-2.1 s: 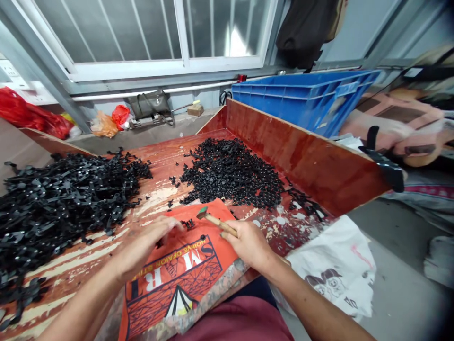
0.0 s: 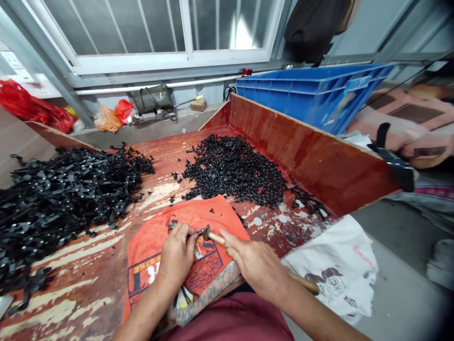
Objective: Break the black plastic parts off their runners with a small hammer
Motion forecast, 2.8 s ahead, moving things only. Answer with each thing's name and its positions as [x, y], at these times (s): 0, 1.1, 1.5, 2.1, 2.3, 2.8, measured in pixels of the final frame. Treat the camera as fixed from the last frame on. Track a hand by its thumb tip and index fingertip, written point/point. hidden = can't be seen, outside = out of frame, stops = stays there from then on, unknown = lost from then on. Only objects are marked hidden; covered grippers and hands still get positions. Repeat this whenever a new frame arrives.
small wooden-handled hammer: [248, 255] [250, 239] [250, 239] [251, 240] [251, 234] [246, 249]
black plastic runner piece: [194, 235] [204, 229] [203, 228] stops
left hand: [194, 233]/[195, 240] [201, 228]/[204, 229] [199, 227]/[202, 229] [200, 228]/[204, 230] stops
right hand: [235, 248]/[223, 227] [240, 238]/[235, 235] [240, 237]/[230, 224] [240, 236]/[228, 221] [243, 233]/[231, 212] [237, 242]/[225, 221]

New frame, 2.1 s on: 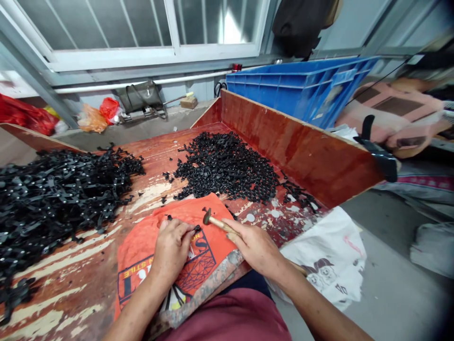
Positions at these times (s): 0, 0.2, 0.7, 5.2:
small wooden-handled hammer: [243, 237] [241, 232] [238, 246] [242, 234]
left hand: [192, 229]/[196, 230] [192, 229]/[195, 231] [191, 230]/[194, 232] [203, 178]/[201, 182]
right hand: [232, 234]/[220, 219] [234, 231]/[221, 211] [229, 240]/[216, 220] [228, 235]/[224, 229]

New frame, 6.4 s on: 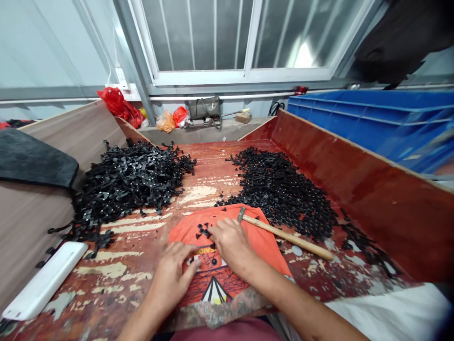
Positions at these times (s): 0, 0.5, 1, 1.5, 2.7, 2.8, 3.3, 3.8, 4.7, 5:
handful of small black plastic caps: [204, 233] [199, 229] [203, 232] [199, 241] [200, 236] [200, 236] [198, 237] [199, 234] [199, 237] [209, 238]
left hand: [195, 258]/[197, 255] [191, 251]/[191, 247] [183, 245]/[185, 243] [181, 237]/[186, 239] [197, 238]/[197, 240] [198, 239]/[198, 245] [190, 228]/[191, 230] [187, 219]/[190, 221] [191, 240]/[189, 246] [191, 246]/[194, 250]
right hand: [211, 236]/[209, 237] [201, 243]/[203, 243] [212, 231]/[211, 234] [205, 235]/[201, 238] [201, 223]/[204, 226] [203, 221]/[203, 225] [210, 237]/[207, 244] [209, 226]/[200, 225] [199, 220]/[203, 221] [216, 216]/[215, 218]

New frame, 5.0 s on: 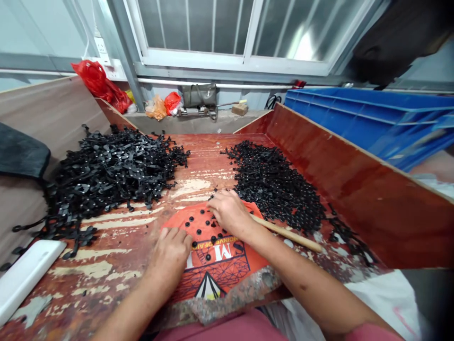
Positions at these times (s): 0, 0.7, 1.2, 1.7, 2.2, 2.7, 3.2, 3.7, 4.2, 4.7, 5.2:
left hand: [186, 242]/[189, 246] [205, 239]/[213, 241] [190, 263]/[194, 272] [185, 253]/[189, 254] [210, 211]/[212, 216] [214, 220]/[214, 223] [214, 212]/[219, 212] [219, 204]/[218, 208] [224, 196]/[222, 199] [238, 193]/[239, 196] [232, 189]/[229, 193]
right hand: [213, 211]/[211, 213] [223, 244]/[221, 245] [215, 226]/[215, 232] [228, 215]/[226, 218] unknown

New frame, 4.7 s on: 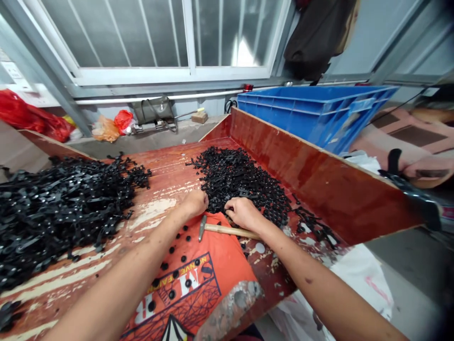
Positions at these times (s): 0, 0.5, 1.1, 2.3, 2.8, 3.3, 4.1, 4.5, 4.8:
black plastic runner strip: hidden hidden hidden hidden [237, 174] [200, 225] [133, 297] [141, 282] [129, 292]
left hand: [204, 206]/[206, 208] [192, 205]/[191, 210] [176, 238]/[176, 244] [187, 296]/[190, 278] unknown
right hand: [223, 212]/[224, 207] [230, 209]/[226, 210] [225, 218]/[220, 223] [228, 216]/[225, 221] [231, 174]/[232, 169] [196, 222]/[205, 227] [156, 285]/[149, 278] [148, 272]/[149, 272] [142, 292]/[129, 282]

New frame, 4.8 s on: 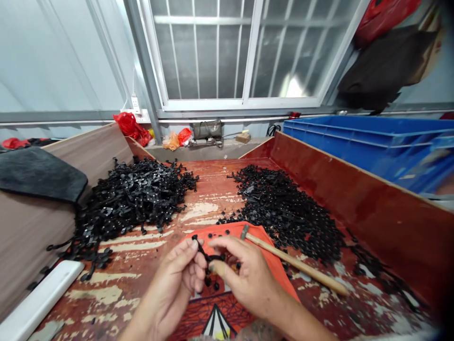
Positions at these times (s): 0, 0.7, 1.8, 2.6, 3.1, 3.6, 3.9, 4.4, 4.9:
small wooden-handled hammer: [291, 260] [291, 260] hidden [238, 282] [234, 283] [229, 287] [227, 282] [245, 271] [244, 275]
black plastic runner strip: [207, 257] [209, 263] [172, 267] [177, 275] [176, 275] [175, 277] [176, 271] [170, 241] [176, 242]
left hand: [204, 243]/[199, 253] [219, 265]/[219, 260] [173, 262]/[166, 283] [177, 270]/[171, 290] [179, 270]/[174, 289] [180, 271]/[173, 292] [176, 265]/[177, 280] [180, 250]/[173, 242] [186, 251]/[179, 239]
right hand: [216, 261]/[208, 250] [211, 253]/[210, 256] unknown

